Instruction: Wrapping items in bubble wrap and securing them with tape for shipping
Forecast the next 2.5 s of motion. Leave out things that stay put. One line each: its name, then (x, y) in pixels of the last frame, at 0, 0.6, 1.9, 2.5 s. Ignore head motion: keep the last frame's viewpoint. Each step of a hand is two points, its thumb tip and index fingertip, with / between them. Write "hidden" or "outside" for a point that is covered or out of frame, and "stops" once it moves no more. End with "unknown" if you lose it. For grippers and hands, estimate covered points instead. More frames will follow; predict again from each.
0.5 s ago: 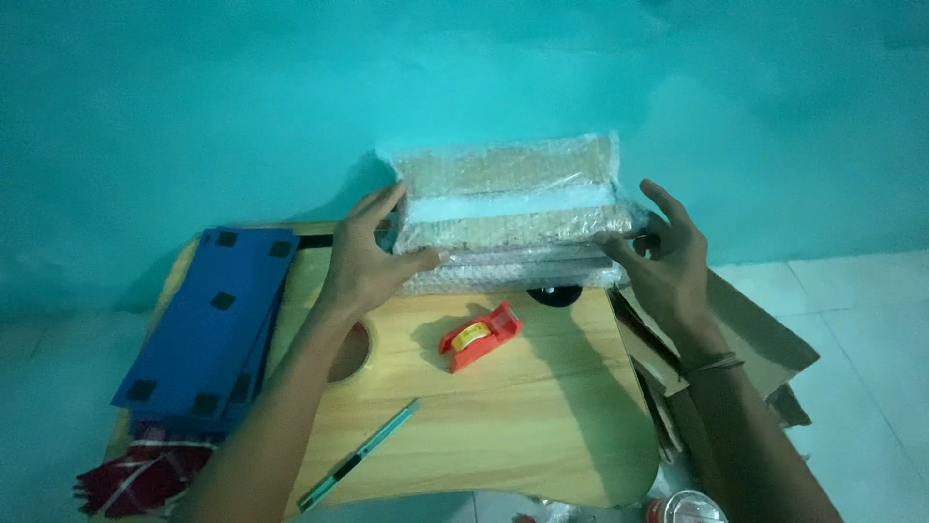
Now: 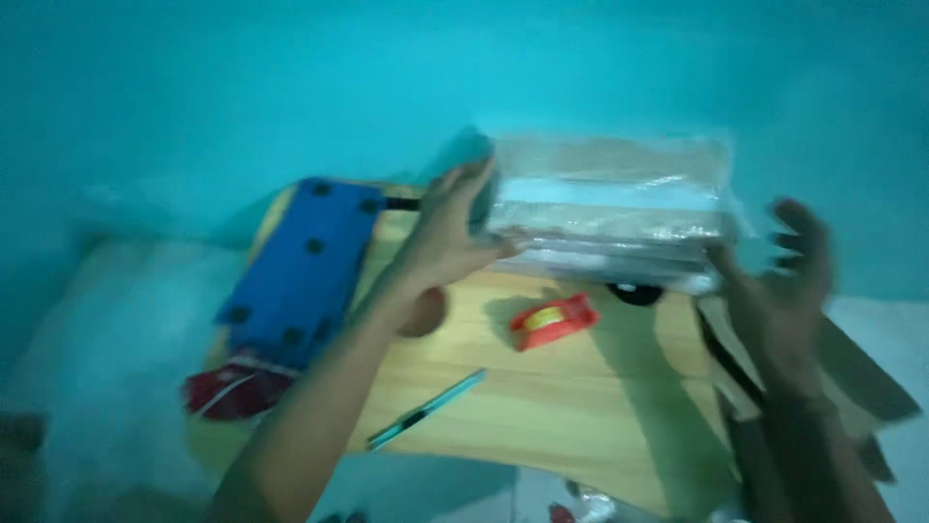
clear bubble wrap sheet: hidden (44, 452) (149, 429) (93, 483)
left hand: (520, 241)/(494, 162) (80, 246)/(71, 240) (52, 408)/(25, 400) (26, 445)/(26, 407)
right hand: (705, 243)/(778, 201) (305, 415)/(292, 369) (289, 428)/(295, 435) (184, 480)/(187, 493)

